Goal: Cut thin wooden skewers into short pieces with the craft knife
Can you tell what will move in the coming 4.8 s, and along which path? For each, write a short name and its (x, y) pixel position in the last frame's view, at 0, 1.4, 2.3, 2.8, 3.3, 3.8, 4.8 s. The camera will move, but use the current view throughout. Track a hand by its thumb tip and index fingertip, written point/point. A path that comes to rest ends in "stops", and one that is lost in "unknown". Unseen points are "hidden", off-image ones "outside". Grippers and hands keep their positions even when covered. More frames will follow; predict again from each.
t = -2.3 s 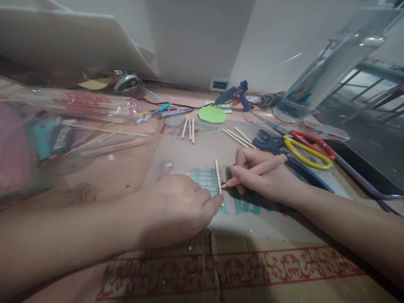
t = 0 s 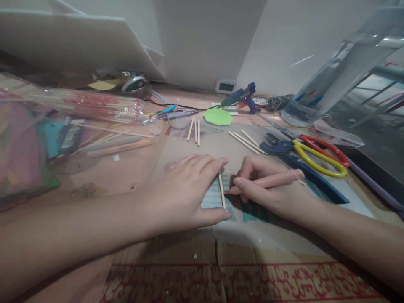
right hand: (227, 183)/(246, 191) (227, 185)/(244, 193) (233, 175)/(242, 182) (235, 190)/(220, 184) (233, 190)/(219, 185) (235, 177)/(235, 182) (228, 178)/(246, 185)

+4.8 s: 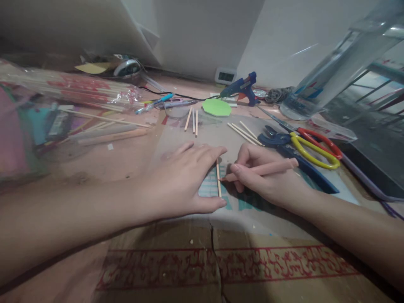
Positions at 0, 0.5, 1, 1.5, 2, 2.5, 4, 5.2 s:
pink marker pen: (261, 170) (262, 169) (261, 169) (263, 174) (263, 176) (264, 170) (262, 179) (260, 163)
right hand: (226, 168)/(243, 175) (228, 165)/(237, 174) (226, 168)/(238, 177) (227, 175)/(241, 183) (226, 176)/(241, 184) (230, 176)/(236, 178) (233, 177)/(221, 174) (229, 163)/(244, 171)

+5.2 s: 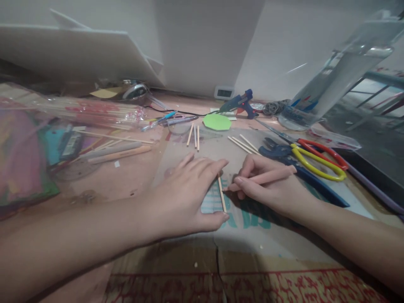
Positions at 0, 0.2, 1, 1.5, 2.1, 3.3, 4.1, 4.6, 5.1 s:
pink marker pen: (261, 178) (259, 177) (261, 184) (260, 181) (262, 184) (261, 186) (263, 189) (264, 190) (262, 192)
left hand: (224, 216)/(227, 164) (225, 217)/(227, 165) (225, 215)/(227, 166) (225, 216)/(225, 166) (225, 215)/(227, 168) (225, 215)/(226, 169) (225, 215)/(227, 169) (224, 216)/(227, 169) (218, 183)/(221, 179)
right hand: (230, 179)/(246, 187) (228, 178)/(243, 186) (228, 184)/(244, 193) (228, 181)/(243, 188) (228, 184)/(245, 192) (228, 188)/(245, 197) (230, 191)/(247, 202) (230, 195)/(247, 201) (229, 196)/(246, 203)

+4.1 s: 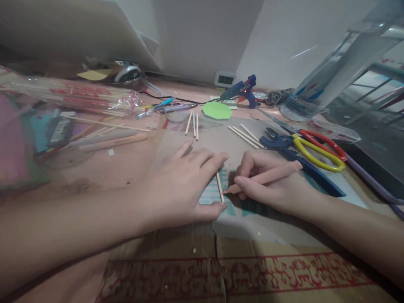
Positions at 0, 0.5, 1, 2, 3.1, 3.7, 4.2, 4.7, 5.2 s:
left hand: (224, 203)/(227, 159) (223, 205)/(227, 159) (218, 173)/(221, 168) (218, 175)/(218, 178) (219, 177)/(221, 176) stops
right hand: (230, 180)/(247, 190) (230, 184)/(247, 190) (229, 185)/(246, 192) (229, 185)/(246, 197) (230, 176)/(245, 191) (229, 180)/(246, 192) (228, 191)/(247, 197) (229, 190)/(248, 196) (230, 184)/(248, 193)

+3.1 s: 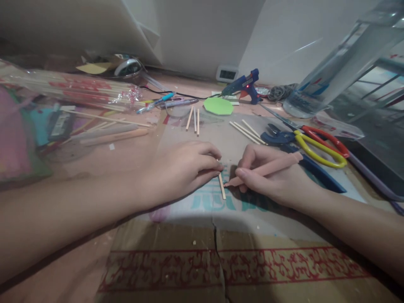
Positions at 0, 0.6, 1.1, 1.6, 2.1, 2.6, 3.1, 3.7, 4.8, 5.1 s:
pink marker pen: (264, 170) (264, 169) (266, 178) (267, 178) (267, 173) (267, 172) (267, 171) (267, 177) (268, 172) (267, 171)
right hand: (231, 171)/(245, 186) (230, 175)/(247, 187) (229, 185)/(247, 192) (229, 185)/(249, 191) (230, 179)/(249, 188) (230, 176)/(248, 186) (231, 176)/(248, 188) (232, 185)/(251, 193) (231, 175)/(248, 187) (230, 172)/(248, 185)

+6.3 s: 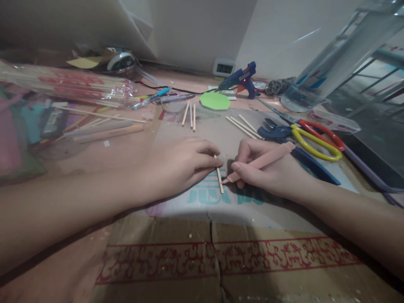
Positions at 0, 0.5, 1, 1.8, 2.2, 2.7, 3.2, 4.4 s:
pink marker pen: (260, 162) (259, 160) (276, 135) (253, 157) (263, 140) (300, 125) hidden (289, 135)
short wooden skewer piece: (219, 174) (219, 175) (218, 170) (217, 169) (196, 125) (196, 115) (195, 112) (195, 112)
short wooden skewer piece: (240, 129) (240, 129) (240, 129) (240, 129) (240, 129) (240, 129) (246, 135) (224, 153)
left hand: (215, 168)/(222, 168) (215, 168)/(223, 168) (220, 175)/(220, 130) (222, 191)/(222, 143) (201, 142)/(207, 95) (195, 125)/(202, 97) (244, 134)/(247, 122) (218, 142)/(221, 144)
right hand: (223, 168)/(244, 175) (224, 163)/(243, 174) (248, 125)/(255, 142) (224, 161)/(236, 168) (243, 129)/(247, 144) (274, 106)/(272, 129) unknown

